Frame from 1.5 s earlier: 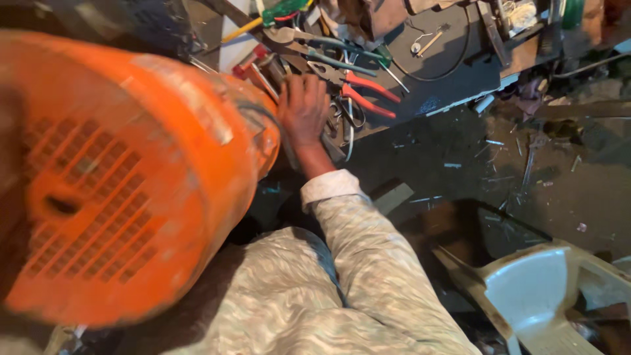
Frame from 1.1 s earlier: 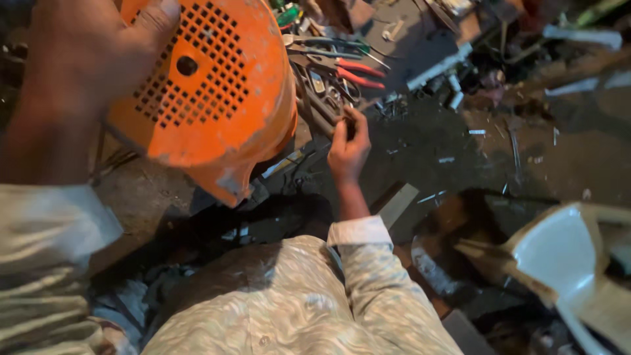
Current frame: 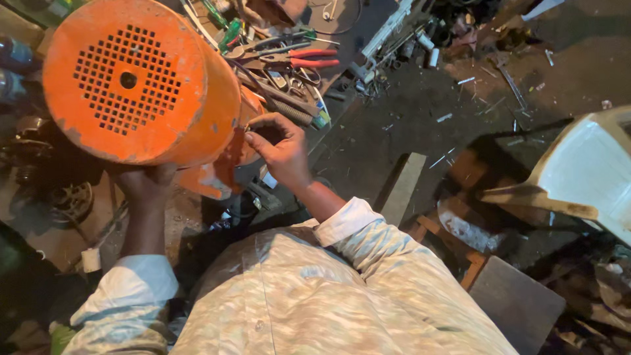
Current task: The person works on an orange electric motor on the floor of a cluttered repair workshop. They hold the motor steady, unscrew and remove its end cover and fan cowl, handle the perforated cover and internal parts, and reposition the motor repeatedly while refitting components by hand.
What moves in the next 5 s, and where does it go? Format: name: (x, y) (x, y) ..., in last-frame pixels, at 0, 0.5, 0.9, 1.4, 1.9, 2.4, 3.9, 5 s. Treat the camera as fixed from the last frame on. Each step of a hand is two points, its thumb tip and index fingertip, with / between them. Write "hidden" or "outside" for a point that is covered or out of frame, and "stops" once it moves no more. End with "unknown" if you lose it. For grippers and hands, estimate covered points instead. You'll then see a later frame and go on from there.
orange electric motor: (153, 94) (153, 93) (158, 90) (166, 85) (166, 85) (176, 86) (177, 124) (128, 159)
small metal screw: (247, 129) (238, 121) (239, 120) hidden hidden hidden hidden hidden
left hand: (165, 146)/(123, 118) (173, 154)/(134, 124) (182, 147)/(136, 120) (185, 142)/(164, 124) (223, 179)/(151, 159) (240, 170)/(150, 161) (83, 127)/(89, 137) (107, 200)/(49, 202)
right hand: (247, 135)/(249, 128) (245, 128)/(243, 117) (242, 120)/(247, 118) (244, 114)/(250, 111) (247, 105)/(255, 115) (281, 56)/(277, 73) (243, 80)/(220, 84) (175, 92)/(175, 87)

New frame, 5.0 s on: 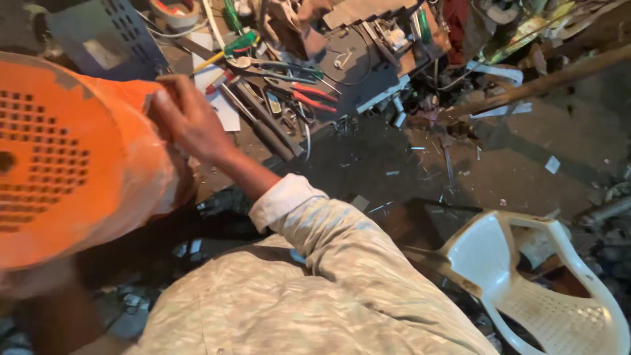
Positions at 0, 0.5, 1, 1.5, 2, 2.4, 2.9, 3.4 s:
orange electric motor: (79, 158) (77, 158) (74, 159) (71, 160) (26, 158) (28, 155) (22, 155) (17, 157)
right hand: (161, 94)/(160, 83) (307, 81)/(309, 74) (329, 63)/(333, 60) (310, 98)/(308, 96) (186, 127)/(174, 116) (108, 72)/(98, 71) (106, 81)/(99, 80) (98, 81)/(92, 81)

